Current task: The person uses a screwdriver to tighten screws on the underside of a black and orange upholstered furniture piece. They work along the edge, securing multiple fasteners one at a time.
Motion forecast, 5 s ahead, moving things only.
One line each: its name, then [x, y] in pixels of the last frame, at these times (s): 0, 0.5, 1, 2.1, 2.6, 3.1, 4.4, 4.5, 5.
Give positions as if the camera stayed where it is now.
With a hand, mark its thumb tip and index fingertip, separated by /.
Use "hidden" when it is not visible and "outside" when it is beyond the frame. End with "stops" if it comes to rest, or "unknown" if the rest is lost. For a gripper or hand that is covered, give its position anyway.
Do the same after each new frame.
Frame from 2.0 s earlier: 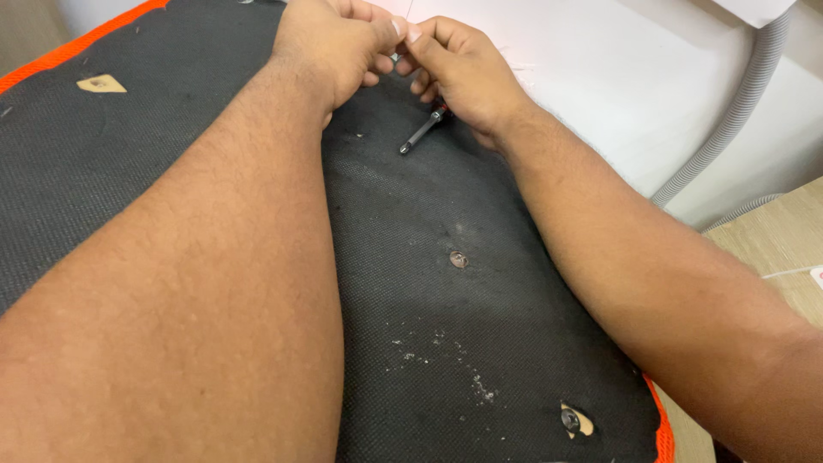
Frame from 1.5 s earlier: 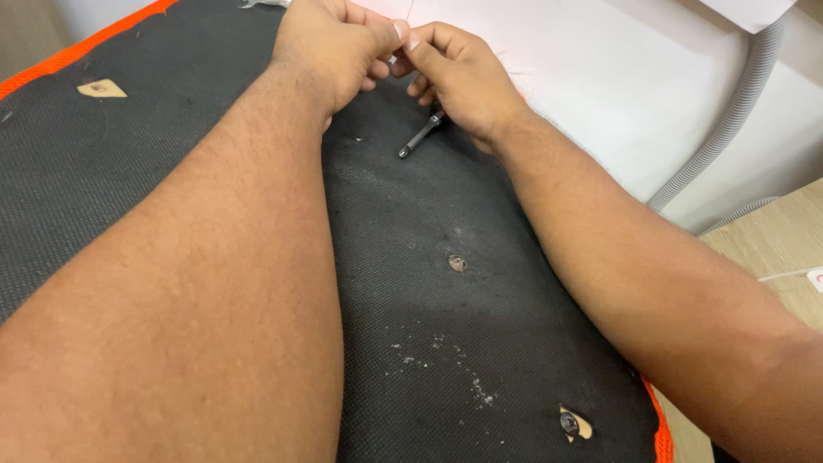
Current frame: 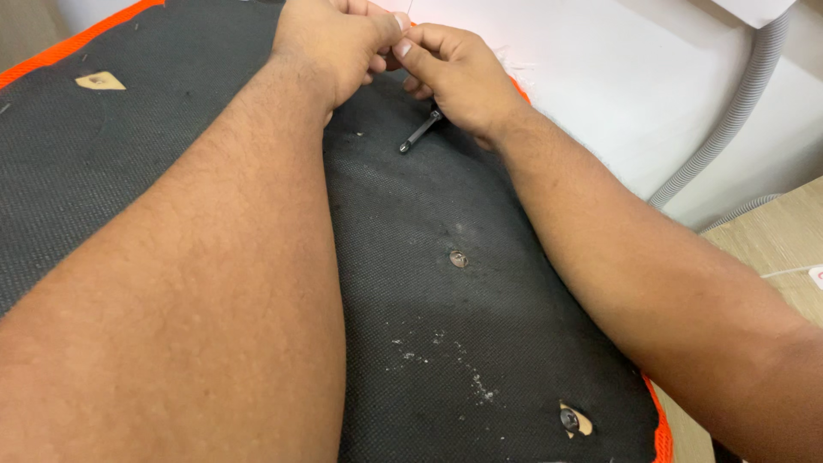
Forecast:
black and red screwdriver: [436, 114] [436, 114] [436, 114] [445, 19] outside outside outside outside outside
left hand: [402, 24]/[390, 40] [400, 33]/[388, 41] [388, 27]/[368, 37] [318, 78]/[299, 62] [330, 81]/[312, 73] [303, 53]/[279, 37] [303, 51]/[273, 28] [304, 46]/[275, 30] [302, 43]/[272, 32]
right hand: [398, 47]/[386, 53] [392, 53]/[392, 60] [439, 7]/[444, 5] [445, 24]/outside outside outside outside outside outside

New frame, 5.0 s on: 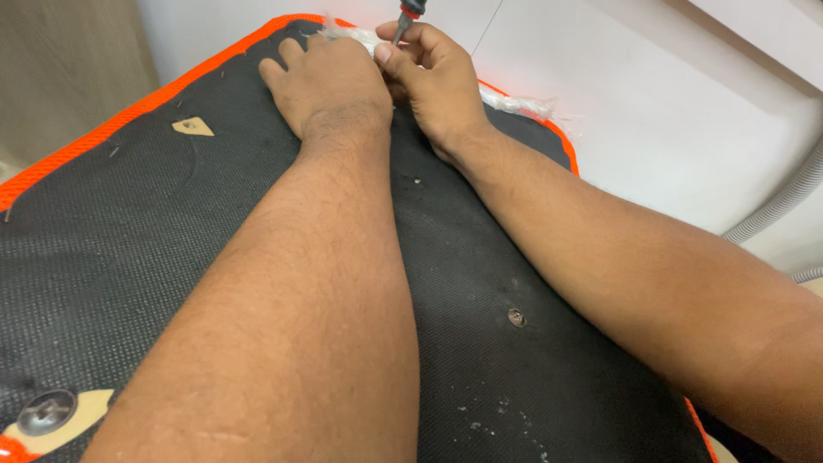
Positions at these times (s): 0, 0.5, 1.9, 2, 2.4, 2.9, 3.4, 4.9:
black and red screwdriver: [405, 19] [397, 17] [416, 46] [420, 54] [438, 61] [445, 68] [451, 63] [468, 57]
left hand: [366, 88]/[339, 77] [366, 85]/[347, 80] [388, 100]/[346, 82] [383, 98]/[344, 81] [370, 105]/[344, 89] [379, 112]/[371, 107] [374, 104]/[369, 104] [392, 113]/[369, 62]
right hand: [383, 49]/[380, 35] [379, 52]/[370, 42] [411, 84]/[411, 88] [413, 88]/[415, 95] [426, 90]/[423, 98] [430, 96]/[433, 98] [431, 94]/[440, 96] [446, 84]/[451, 88]

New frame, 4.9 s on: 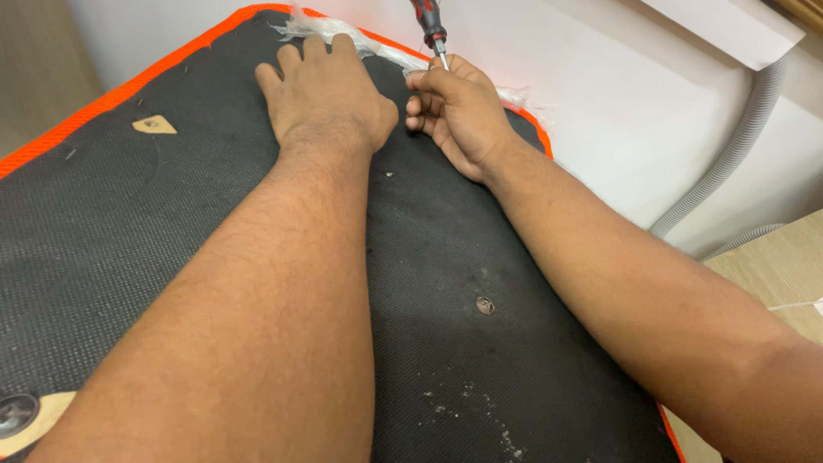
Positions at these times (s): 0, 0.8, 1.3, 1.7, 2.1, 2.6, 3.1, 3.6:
left hand: [366, 104]/[340, 52] [359, 98]/[342, 80] [355, 91]/[342, 80] [343, 87]/[322, 70] [348, 72]/[304, 64] [339, 86]/[321, 62] [342, 84]/[333, 70] [338, 85]/[319, 71]

